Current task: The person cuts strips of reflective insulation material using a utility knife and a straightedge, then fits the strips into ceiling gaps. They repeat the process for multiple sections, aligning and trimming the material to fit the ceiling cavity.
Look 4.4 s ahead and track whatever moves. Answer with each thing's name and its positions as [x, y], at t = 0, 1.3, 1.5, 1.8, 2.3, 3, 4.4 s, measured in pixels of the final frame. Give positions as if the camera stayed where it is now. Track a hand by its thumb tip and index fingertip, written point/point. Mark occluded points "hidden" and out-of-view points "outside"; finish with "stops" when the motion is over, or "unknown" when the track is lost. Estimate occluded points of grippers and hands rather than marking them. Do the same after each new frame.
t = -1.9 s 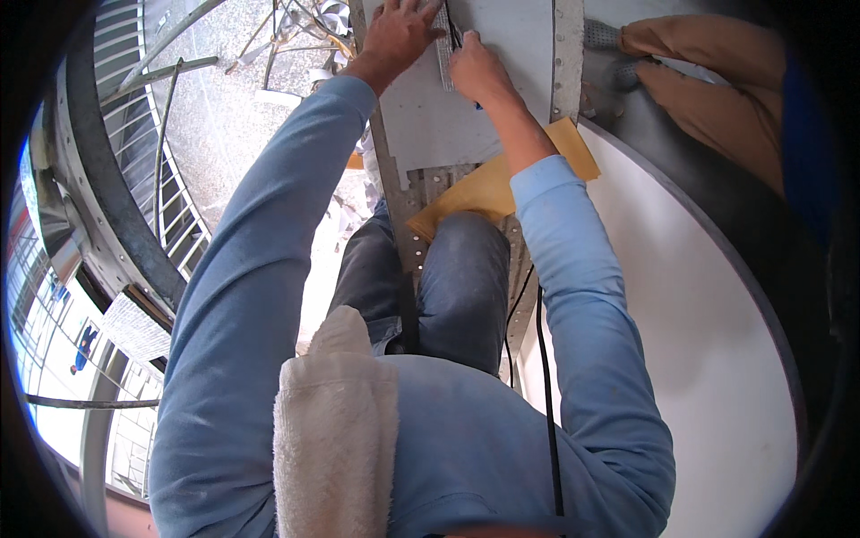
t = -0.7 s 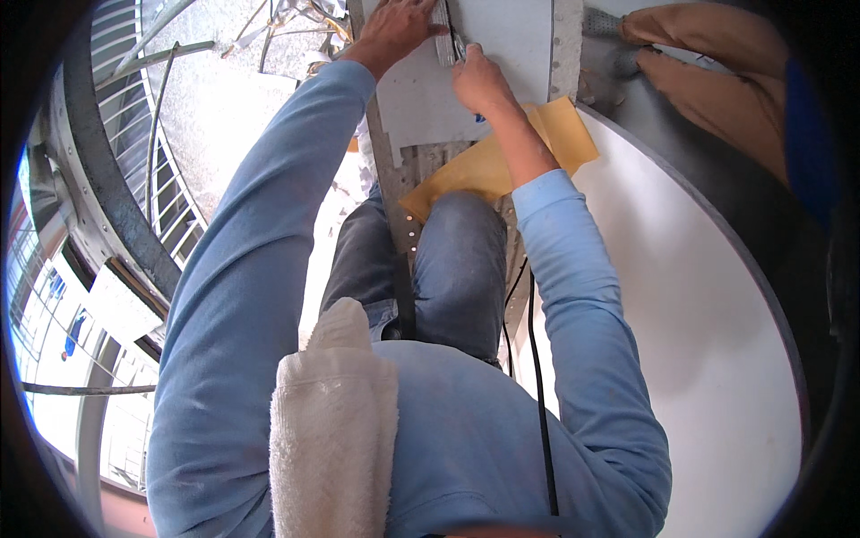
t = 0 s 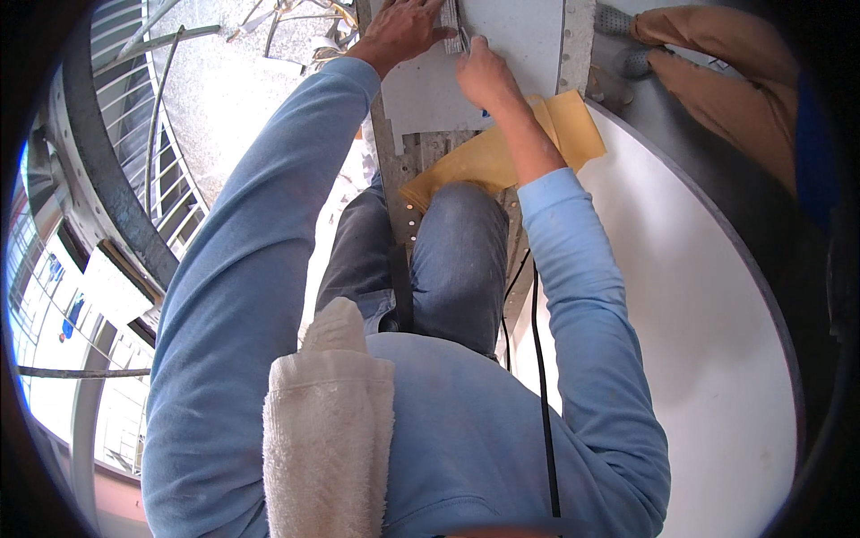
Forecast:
foil-faced foam insulation strip: [451, 19] [447, 11] [449, 13] [448, 13] [448, 13] [451, 14] [425, 61]
blue utility knife: [474, 74] [471, 14] [471, 15] [474, 34] [473, 102] [474, 11] [440, 70]
left hand: [455, 32]/outside [453, 34]/outside [452, 35]/outside [453, 32]/outside [452, 32]/outside [453, 33]/outside [449, 78]/[424, 53]
right hand: [463, 56]/[476, 50] outside outside [458, 1]/outside [471, 105]/[480, 95] outside [441, 46]/[443, 46]

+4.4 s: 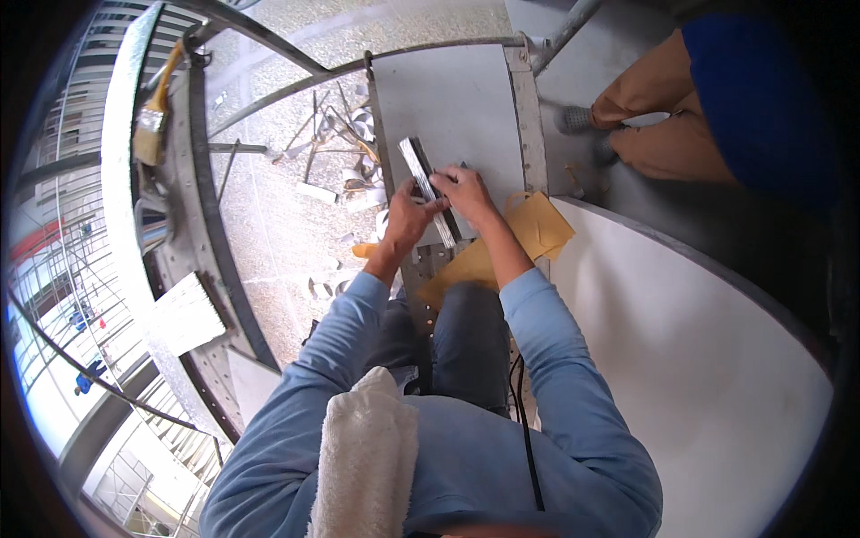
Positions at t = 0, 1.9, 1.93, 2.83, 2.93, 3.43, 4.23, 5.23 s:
foil-faced foam insulation strip: [427, 190] [356, 408] [360, 406] [376, 393] [399, 391] [654, 447] [666, 482] hidden
blue utility knife: [441, 196] [478, 228] stops
left hand: [444, 201]/[427, 184] [310, 399]/[375, 378] [312, 402]/[377, 383] [343, 386]/[398, 375] [359, 406]/[436, 358] [615, 448]/[664, 435] [634, 473]/[673, 490] unknown
right hand: [437, 178]/[439, 177] [410, 462]/[478, 357] [437, 480]/[498, 358] [696, 446]/[696, 421] [720, 493]/[725, 484] outside outside outside

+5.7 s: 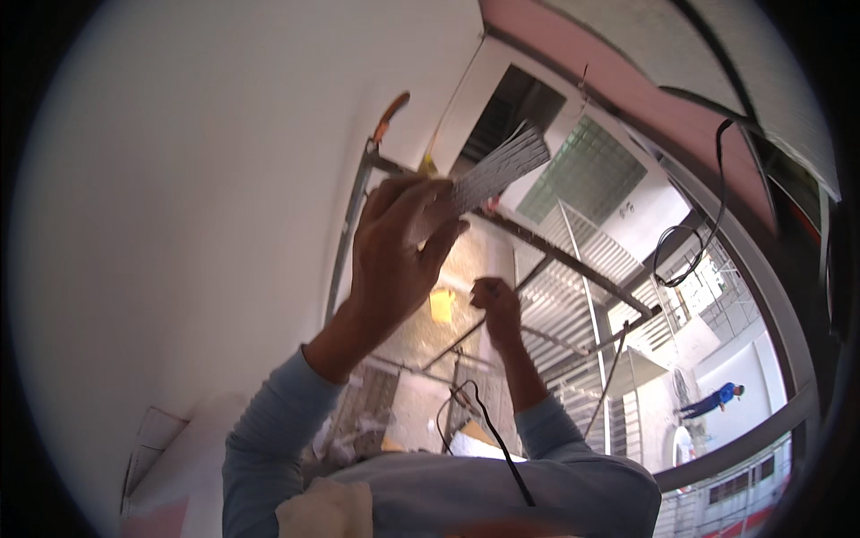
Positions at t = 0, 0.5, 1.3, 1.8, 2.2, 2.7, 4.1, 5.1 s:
foil-faced foam insulation strip: [477, 186] [393, 185] [202, 226] [218, 367] [248, 400] [210, 381] [639, 43] [672, 55]
left hand: [456, 222]/[442, 184] [387, 220]/[370, 197] [232, 228]/[189, 224] [238, 358]/[216, 382] [262, 390]/[250, 415] [235, 371]/[227, 393] outside outside
right hand: [477, 288]/[474, 284] [511, 240]/[507, 237] [294, 199]/[265, 194] [280, 303]/[216, 297] [275, 317]/[229, 322] [246, 306]/[220, 288] [676, 144]/[673, 127] [717, 151]/[720, 131]

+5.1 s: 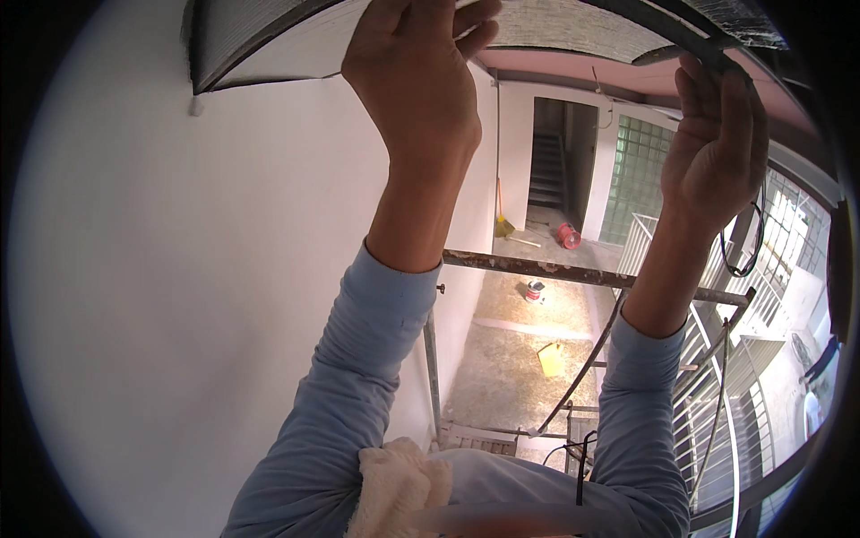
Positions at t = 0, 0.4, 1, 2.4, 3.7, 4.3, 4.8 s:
foil-faced foam insulation strip: [621, 8] [659, 10] outside outside hidden outside outside
right hand: [737, 94]/[726, 66] [741, 87]/[728, 60] [709, 63]/[726, 63] [700, 33]/[726, 58] [673, 17]/[706, 44] [692, 30]/[705, 37] [686, 22]/[702, 30]

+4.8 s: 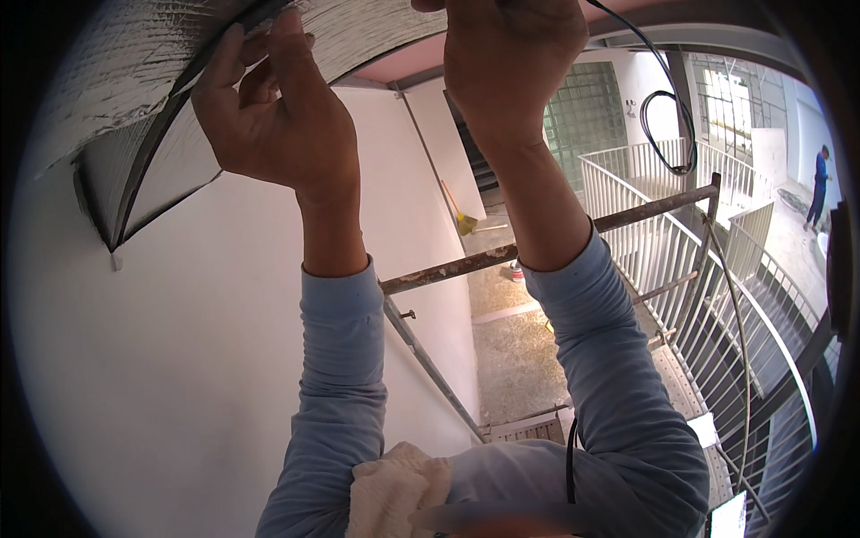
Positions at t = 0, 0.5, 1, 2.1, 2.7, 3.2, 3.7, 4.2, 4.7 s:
left hand: [291, 18]/[249, 38] [290, 5]/[238, 31] [284, 11]/[239, 29] [291, 5]/[255, 14] [281, 1]/[246, 12] [272, 9]/[240, 23] [269, 10]/[242, 19] [268, 1]/[214, 28] [218, 35]/[177, 75]

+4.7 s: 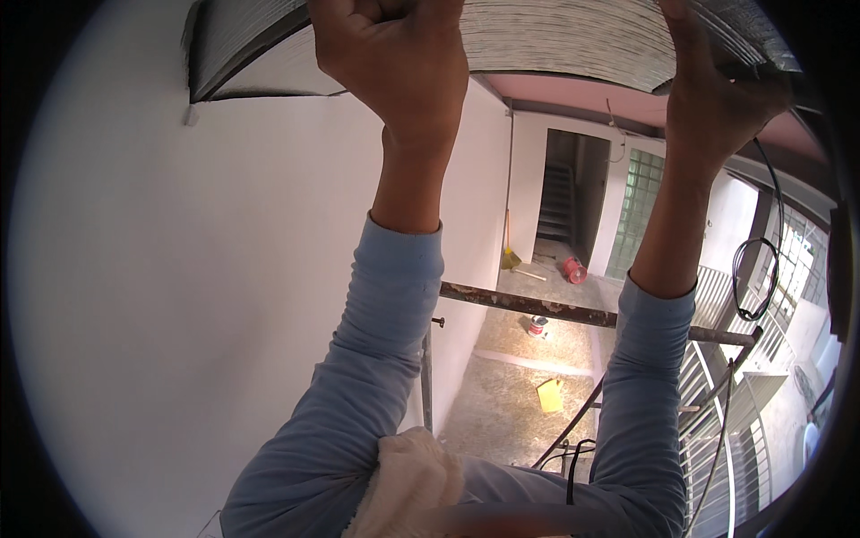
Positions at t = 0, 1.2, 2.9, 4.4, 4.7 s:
foil-faced foam insulation strip: hidden [737, 68] outside [698, 29] [699, 30]

